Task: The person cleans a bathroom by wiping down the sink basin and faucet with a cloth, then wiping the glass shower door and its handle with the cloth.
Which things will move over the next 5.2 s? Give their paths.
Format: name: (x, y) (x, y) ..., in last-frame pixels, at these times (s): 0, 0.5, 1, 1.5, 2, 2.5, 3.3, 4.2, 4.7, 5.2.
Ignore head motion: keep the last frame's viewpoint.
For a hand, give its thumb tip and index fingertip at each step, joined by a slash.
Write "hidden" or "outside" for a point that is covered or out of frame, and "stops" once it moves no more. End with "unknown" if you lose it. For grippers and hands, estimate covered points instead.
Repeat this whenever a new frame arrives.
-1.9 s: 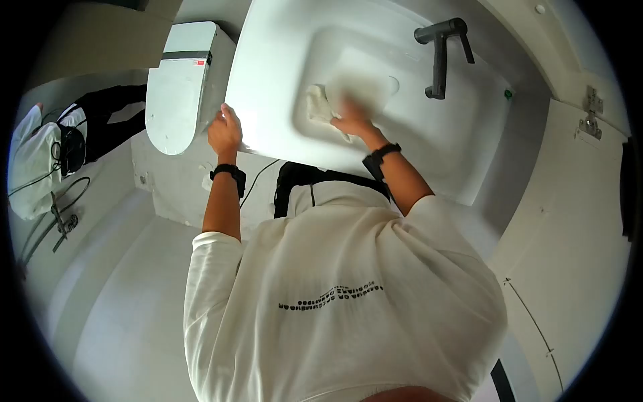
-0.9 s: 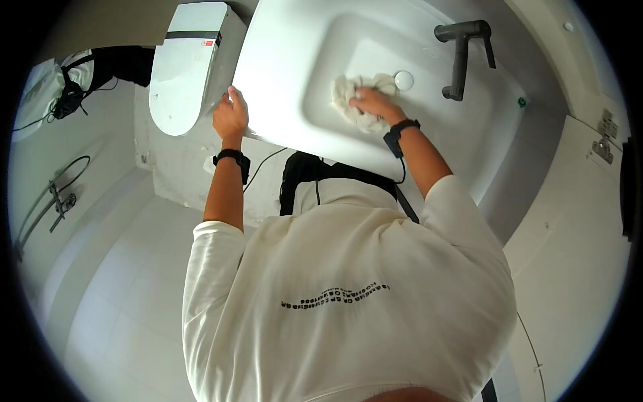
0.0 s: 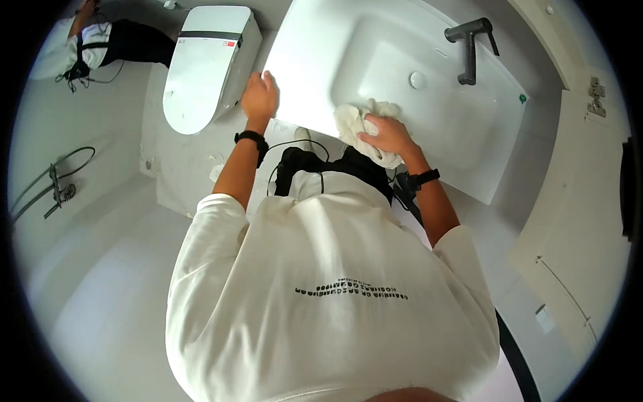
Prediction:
off-white cleaning cloth: (368, 131) (299, 91) (344, 121) (298, 118) (260, 98) (354, 145) (356, 146) (405, 156) (396, 159) (300, 122)
left hand: (268, 74)/(261, 78) (283, 125)/(281, 97) (295, 142)/(291, 129) (292, 161)/(294, 149) (239, 128)/(229, 108) (323, 195)/(332, 154) (302, 153)/(312, 140) (354, 174)/(372, 141) (354, 168)/(363, 134) (257, 148)/(256, 115)
right hand: (360, 137)/(365, 121) (279, 112)/(282, 101) (319, 133)/(336, 114) (272, 141)/(283, 93) (247, 99)/(254, 80) (351, 171)/(364, 143) (325, 154)/(335, 133) (374, 170)/(393, 144) (388, 175)/(403, 148) (294, 147)/(313, 109)

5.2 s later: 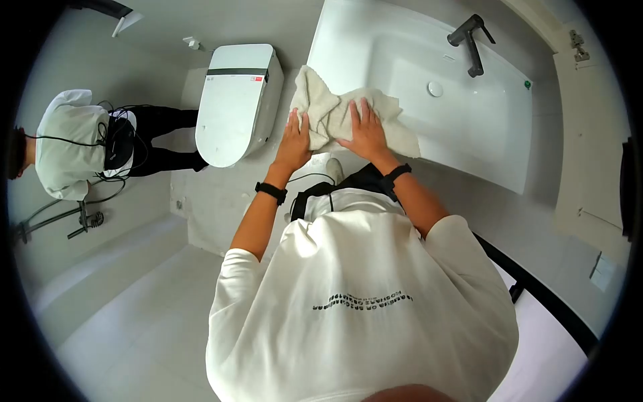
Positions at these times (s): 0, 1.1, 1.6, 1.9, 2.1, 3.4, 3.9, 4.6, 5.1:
off-white cleaning cloth: (344, 117) (341, 101) (360, 106) (363, 115) (360, 110) (351, 71) (357, 57) (344, 76) (340, 60)
left hand: (306, 145)/(304, 114) (318, 132)/(300, 93) (324, 109)/(283, 95) (323, 100)/(289, 99) (325, 87)/(291, 79) (354, 51)/(329, 21) (345, 25)/(333, 3) (328, 102)/(336, 93) (328, 80)/(326, 70)
right hand: (341, 140)/(354, 103) (334, 121)/(351, 86) (373, 126)/(382, 105) (372, 132)/(384, 112) (363, 126)/(376, 111) (353, 108)/(369, 96) (355, 91)/(375, 80) (328, 112)/(330, 80) (346, 75)/(330, 58)

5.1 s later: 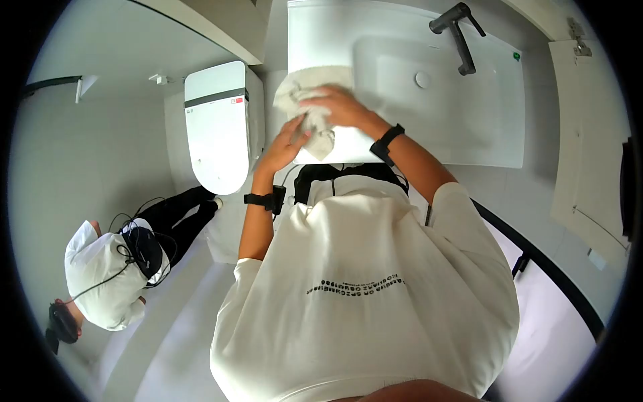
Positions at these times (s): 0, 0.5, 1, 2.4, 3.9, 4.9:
off-white cleaning cloth: (313, 104) (357, 80) (304, 96) (273, 139) (281, 176) (360, 179)
left hand: (308, 134)/(301, 116) (315, 147)/(280, 123) (287, 140)/(256, 108) (259, 151)/(249, 137) (277, 186)/(279, 149) (350, 194)/(354, 160)
right hand: (324, 117)/(303, 104) (364, 105)/(363, 75) (303, 122)/(313, 109) (277, 159)/(272, 134) (285, 194)/(286, 152) (356, 167)/(354, 151)

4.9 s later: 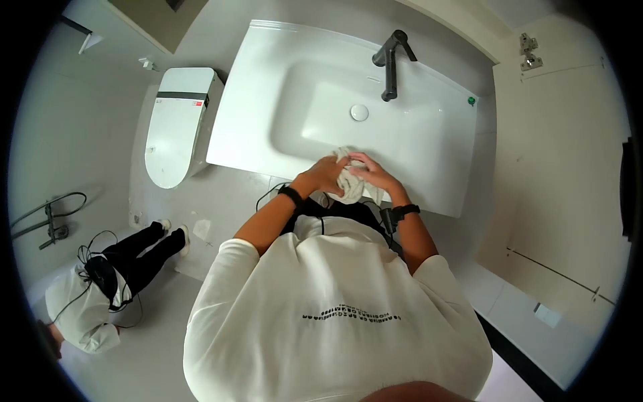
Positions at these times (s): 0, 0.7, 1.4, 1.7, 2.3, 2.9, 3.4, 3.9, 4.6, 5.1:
off-white cleaning cloth: (352, 181) (366, 117) (365, 118) (363, 118) (361, 106) (363, 99) (359, 100) (361, 100) (360, 109) (360, 109)
left hand: (341, 193)/(348, 163) (357, 129)/(358, 115) (369, 111)/(364, 107) (369, 107)/(365, 105) (364, 98)/(363, 93) (364, 114)/(354, 83) (356, 114)/(348, 90) (364, 98)/(366, 94) (353, 138)/(364, 96) (353, 118)/(356, 103)
right hand: (350, 169)/(349, 156) (425, 91)/(425, 78) (416, 70)/(414, 61) (406, 67)/(410, 54) (397, 85)/(395, 85) (377, 90)/(366, 87) (368, 93)/(362, 88) (379, 93)/(365, 96) (366, 96)/(358, 94) (364, 98)/(354, 99)

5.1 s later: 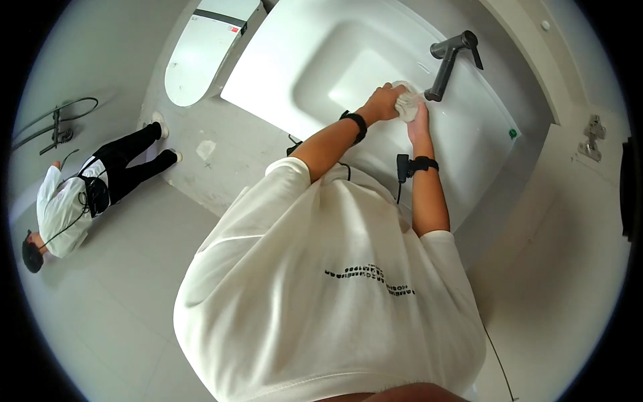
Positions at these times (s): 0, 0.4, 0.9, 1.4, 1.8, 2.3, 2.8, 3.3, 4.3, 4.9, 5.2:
off-white cleaning cloth: (407, 103) (406, 108) (412, 118) (407, 127) (409, 130) (411, 131) (412, 123) (414, 121) stops
left hand: (396, 109)/(405, 95) (400, 110)/(406, 91) (400, 138)/(407, 100) (424, 131)/(417, 116) (406, 108)/(418, 118) (411, 109)/(422, 117) (408, 102)/(424, 112) (406, 101)/(423, 110) (402, 98)/(423, 104) stops
right hand: (415, 94)/(405, 90) (420, 99)/(401, 92) (427, 112)/(411, 101) (425, 118)/(418, 108) (407, 125)/(419, 112) (418, 132)/(428, 121) (469, 129)/(490, 110) (465, 116)/(481, 93) stops

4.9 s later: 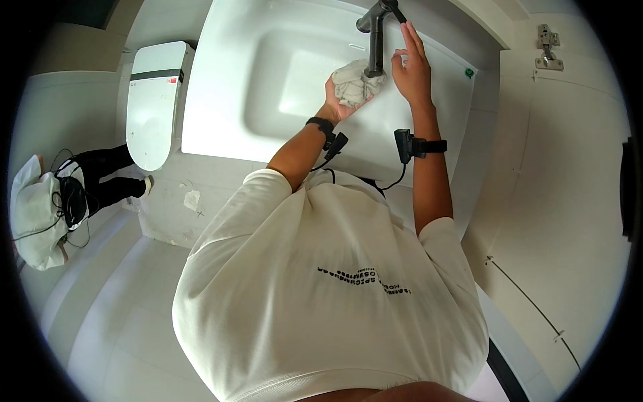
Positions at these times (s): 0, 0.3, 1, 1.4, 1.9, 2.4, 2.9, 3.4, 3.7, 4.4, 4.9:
off-white cleaning cloth: (356, 83) (356, 83) (355, 93) (359, 112) (367, 115) (364, 122) (377, 125) (374, 124) (371, 130) (356, 135) (376, 150)
dark gray faucet lever: (400, 15) (399, 14) (409, 28) (409, 28) (409, 28) (409, 28) (409, 28) (409, 28) (409, 28) hidden hidden
left hand: (338, 69)/(362, 68) (339, 70)/(362, 70) (339, 73)/(363, 77) (372, 124)/(361, 96) (360, 137)/(355, 104) (365, 134)/(356, 113) (364, 132)/(370, 105) (366, 131)/(380, 107) (368, 143)/(363, 111) (344, 140)/(347, 124) (362, 130)/(384, 129)
right hand: (399, 56)/(403, 24) (398, 54)/(402, 24) (388, 76)/(390, 69) (371, 91)/(355, 95) (364, 95)/(362, 98) (365, 103)/(361, 106) (378, 103)/(376, 107) (378, 104)/(370, 107) (377, 115)/(372, 120) (371, 119)/(354, 126) (397, 135)/(350, 129)

